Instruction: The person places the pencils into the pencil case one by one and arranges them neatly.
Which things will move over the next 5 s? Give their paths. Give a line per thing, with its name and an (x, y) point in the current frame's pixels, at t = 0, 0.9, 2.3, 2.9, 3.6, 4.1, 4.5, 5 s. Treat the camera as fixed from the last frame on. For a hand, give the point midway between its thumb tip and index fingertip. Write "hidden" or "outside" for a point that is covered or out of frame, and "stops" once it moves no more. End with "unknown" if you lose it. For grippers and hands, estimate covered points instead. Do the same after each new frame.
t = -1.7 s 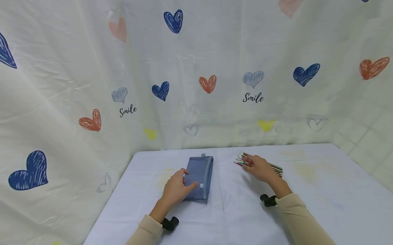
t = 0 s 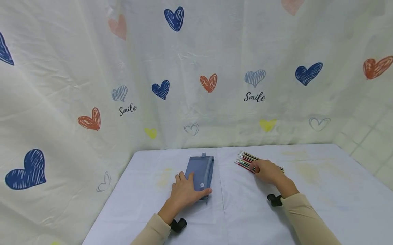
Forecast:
red pencil: (255, 172) (255, 174) (256, 176) (254, 177) (244, 176) (236, 178) (230, 182) (220, 183)
right hand: (259, 173) (259, 175) (259, 174) (258, 177) (248, 174) (240, 175) (233, 179) (223, 180)

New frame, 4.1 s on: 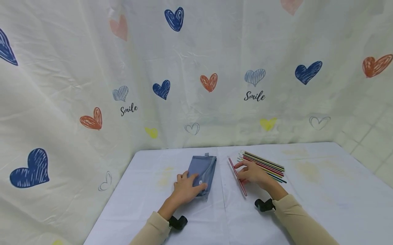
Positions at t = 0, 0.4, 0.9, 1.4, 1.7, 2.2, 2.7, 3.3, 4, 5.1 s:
red pencil: (237, 177) (231, 181) (221, 182) (212, 178) (209, 178) (207, 177) (203, 176) (196, 174) stops
right hand: (241, 174) (234, 178) (224, 179) (217, 174) (214, 173) (213, 173) (212, 172) (212, 173) (243, 159) (260, 166)

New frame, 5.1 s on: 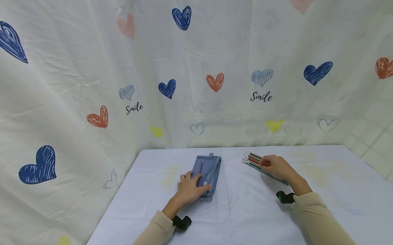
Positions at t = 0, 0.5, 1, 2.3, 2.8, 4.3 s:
teal pencil: (265, 174) (265, 174) (264, 176) (261, 175) (255, 175) (225, 182)
right hand: (266, 168) (267, 171) (266, 173) (264, 173) (258, 169) (229, 178)

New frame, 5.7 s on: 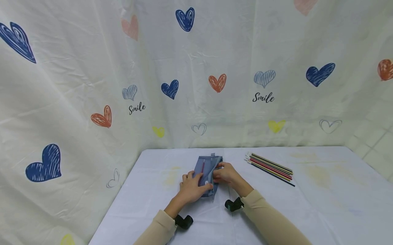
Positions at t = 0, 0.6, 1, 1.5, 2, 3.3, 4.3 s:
teal pencil: (213, 178) (208, 177) (204, 175) hidden hidden hidden hidden
right hand: (219, 172) (218, 173) (226, 172) (255, 168) (274, 170) (278, 179) (273, 176)

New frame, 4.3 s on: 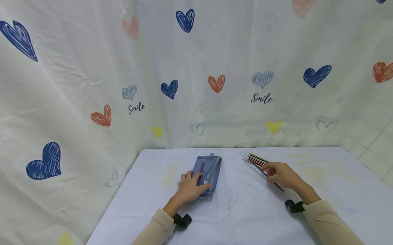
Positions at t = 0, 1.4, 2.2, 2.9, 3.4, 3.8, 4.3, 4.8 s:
dark navy pencil: (264, 174) (253, 174) (235, 180) (221, 181) (216, 178) (213, 177) (208, 176) (204, 175)
right hand: (271, 176) (258, 173) (240, 180) (226, 181) (222, 178) (219, 177) (216, 177) (223, 176)

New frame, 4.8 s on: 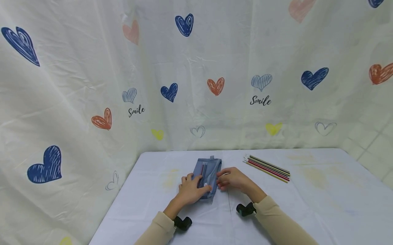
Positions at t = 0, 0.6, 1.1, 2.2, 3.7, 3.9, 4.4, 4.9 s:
right hand: (223, 178) (243, 176) (259, 166) (274, 172) (271, 177) (270, 177) (268, 175) (266, 174)

